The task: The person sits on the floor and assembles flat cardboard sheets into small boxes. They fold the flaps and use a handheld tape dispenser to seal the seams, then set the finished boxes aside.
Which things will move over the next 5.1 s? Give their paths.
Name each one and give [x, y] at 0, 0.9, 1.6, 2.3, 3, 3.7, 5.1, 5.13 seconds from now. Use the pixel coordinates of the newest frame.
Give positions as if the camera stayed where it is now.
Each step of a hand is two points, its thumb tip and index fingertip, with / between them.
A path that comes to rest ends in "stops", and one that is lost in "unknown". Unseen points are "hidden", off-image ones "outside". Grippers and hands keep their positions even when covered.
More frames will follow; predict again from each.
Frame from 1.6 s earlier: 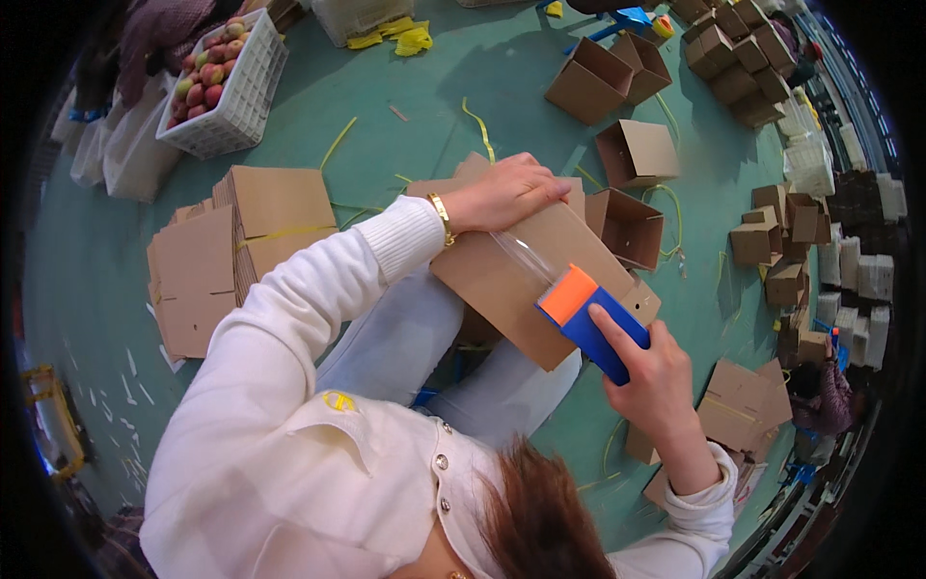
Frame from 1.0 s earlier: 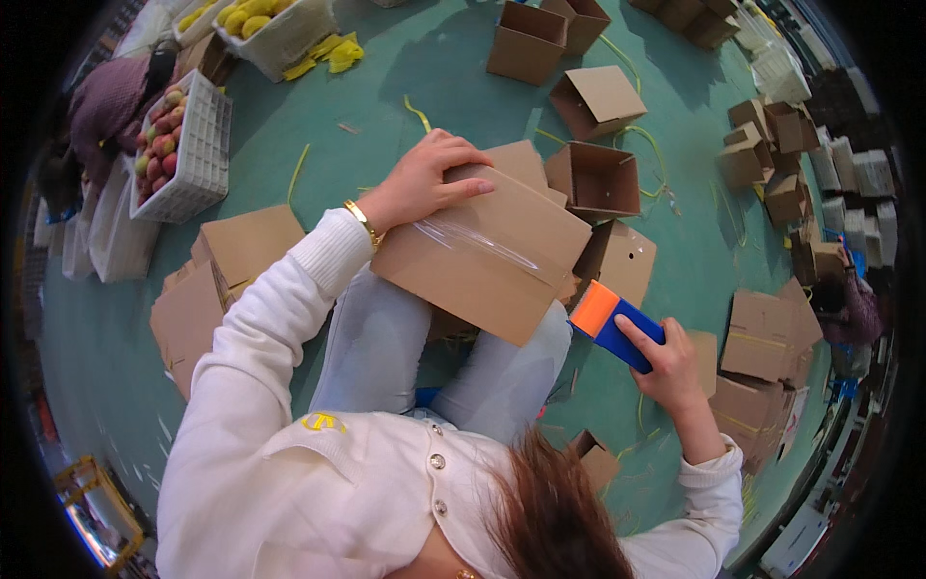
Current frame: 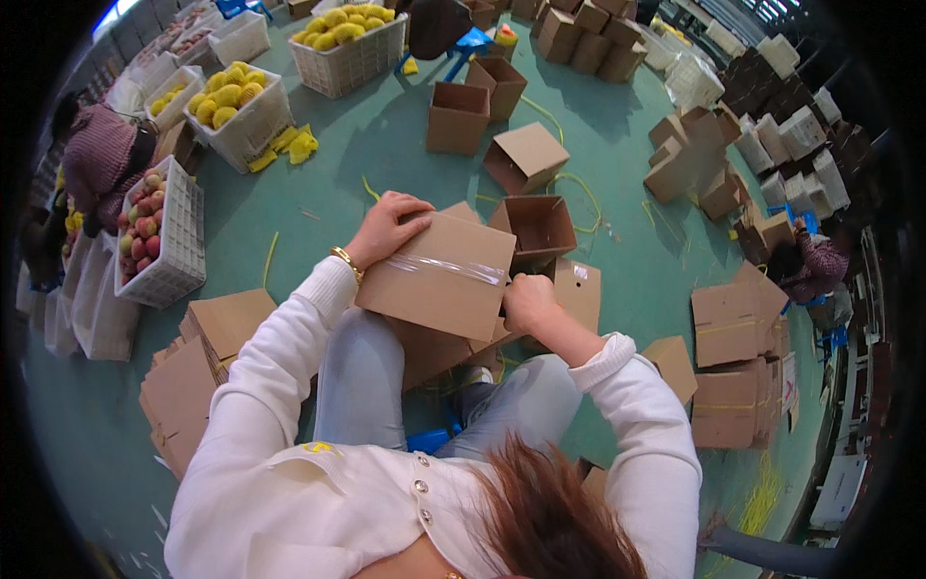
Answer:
blue and orange tape dispenser: hidden [498, 280] [518, 305] [502, 302] [480, 282] [479, 320] [568, 300] [548, 299]
brown cardboard box: [437, 275] [401, 272] [417, 186] stops
brown cardboard box: [434, 352] [434, 352] [432, 296] [417, 310] [436, 284] [431, 338] [440, 369] [437, 370]
left hand: [427, 221]/[429, 211] [339, 252]/[355, 247] [370, 280]/[355, 261] [361, 302]/[359, 286] [419, 377]/[403, 314] [428, 365]/[403, 279] [425, 330]/[473, 289] [424, 331]/[470, 288]
right hand: [517, 317]/[515, 308] [515, 293]/[505, 274] [528, 305]/[524, 300] [519, 300]/[501, 294] [450, 312]/[463, 280] [444, 357]/[454, 324] [528, 318]/[556, 302] [518, 322]/[538, 307]

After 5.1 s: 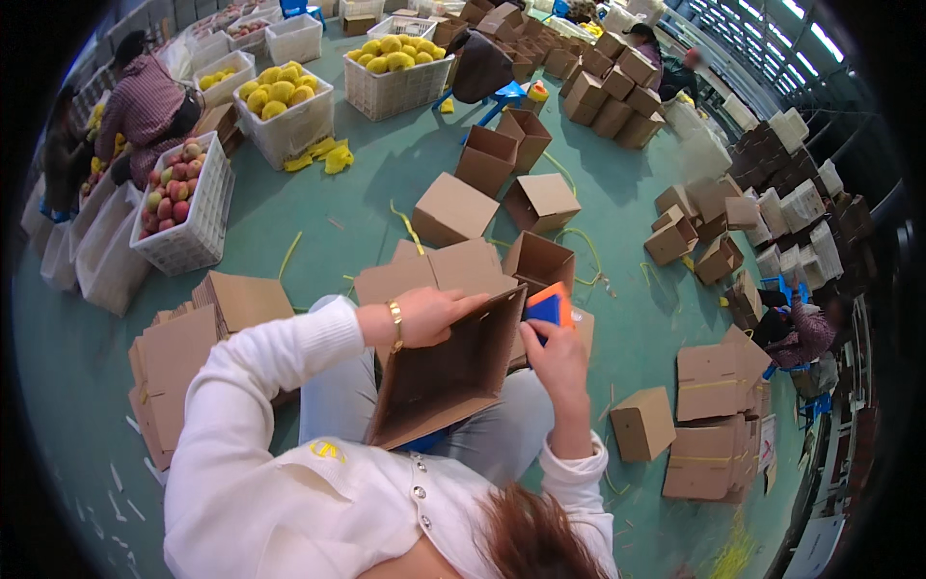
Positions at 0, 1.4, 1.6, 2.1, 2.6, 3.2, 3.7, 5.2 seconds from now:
blue and orange tape dispenser: [548, 314] [545, 327] [537, 335] [490, 259] [488, 274] [527, 257] [542, 254] [507, 328]
brown cardboard box: [446, 365] [457, 326] [451, 341] [448, 356] [452, 340] [451, 315] [455, 324] [460, 329]
left hand: [439, 328]/[485, 296] [478, 316]/[476, 310] [478, 350]/[492, 334] [466, 359]/[477, 352] [440, 380]/[472, 355] [461, 310]/[474, 277] [457, 312]/[468, 283] [452, 283]/[465, 264]
right hand: [522, 329]/[539, 322] [464, 348]/[507, 349] [492, 363]/[515, 356] [484, 299]/[479, 288] [481, 308]/[478, 292] [504, 284]/[506, 269] [529, 277]/[536, 261] [512, 354]/[505, 326]

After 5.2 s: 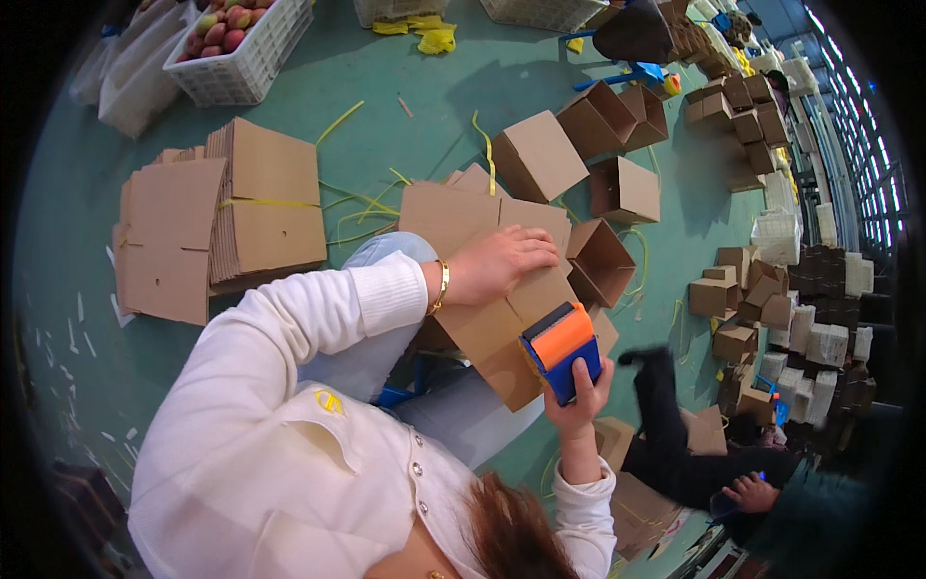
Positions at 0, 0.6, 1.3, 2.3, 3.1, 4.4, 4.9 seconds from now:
blue and orange tape dispenser: [563, 352] [565, 350] [559, 338] [564, 289] [554, 268] [549, 394] [549, 419]
brown cardboard box: [509, 318] [512, 307] [512, 307] [512, 307] [517, 291] [525, 295] [526, 298]
left hand: [529, 266]/[555, 255] [545, 285]/[554, 306] [512, 220]/[506, 226] [543, 180]/[536, 180] [591, 230]/[595, 230] [575, 231]/[565, 240] [574, 226]/[563, 237]
right hand: [549, 376]/[567, 357] [548, 375]/[570, 355] [548, 376]/[562, 344] [548, 337]/[574, 278] [534, 308]/[560, 262] [534, 433]/[556, 392] [535, 456]/[555, 420]

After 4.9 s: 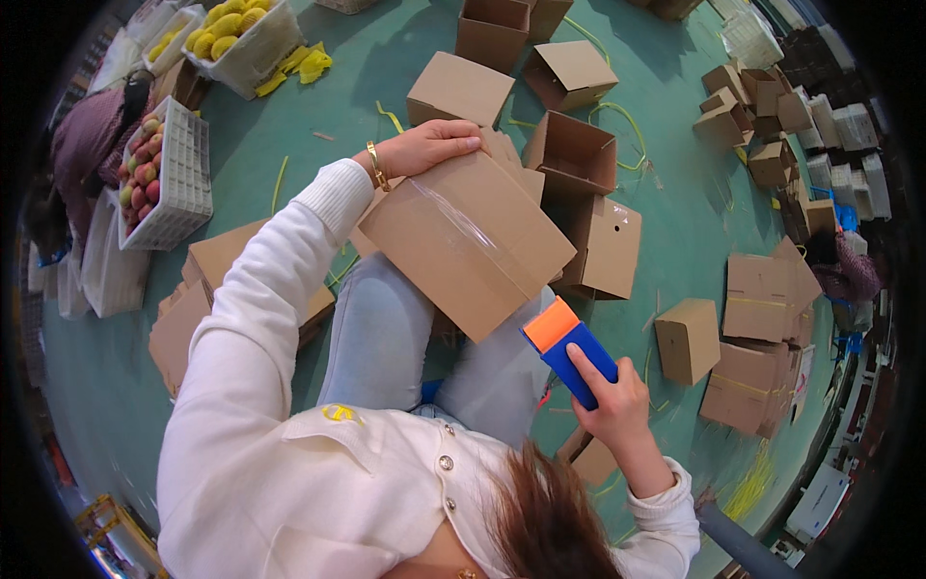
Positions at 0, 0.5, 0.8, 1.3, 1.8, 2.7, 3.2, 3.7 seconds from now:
blue and orange tape dispenser: [570, 350] [581, 366] [527, 307] [541, 322] [552, 334] [539, 250] [547, 227] [507, 222]
brown cardboard box: [467, 243] [460, 236] [465, 238] [482, 238] [474, 243] [538, 68] stops
flat cardboard box sheet: [514, 166] [514, 166] [514, 166] [514, 166] [514, 166] [454, 227] [433, 246] [455, 267]
left hand: [478, 142]/[481, 158] [467, 136]/[471, 154] [480, 153]/[476, 165] [504, 163]/[507, 176] [420, 138]/[433, 142] [397, 201]/[386, 191] [379, 228]/[380, 211] [467, 323]/[445, 233]
right hand: [579, 395]/[571, 352] [585, 404]/[579, 359] [532, 322]/[541, 310] [514, 307]/[520, 280] [519, 306]/[526, 270] [511, 265]/[511, 247] [519, 247]/[515, 240] [443, 260]/[470, 215]

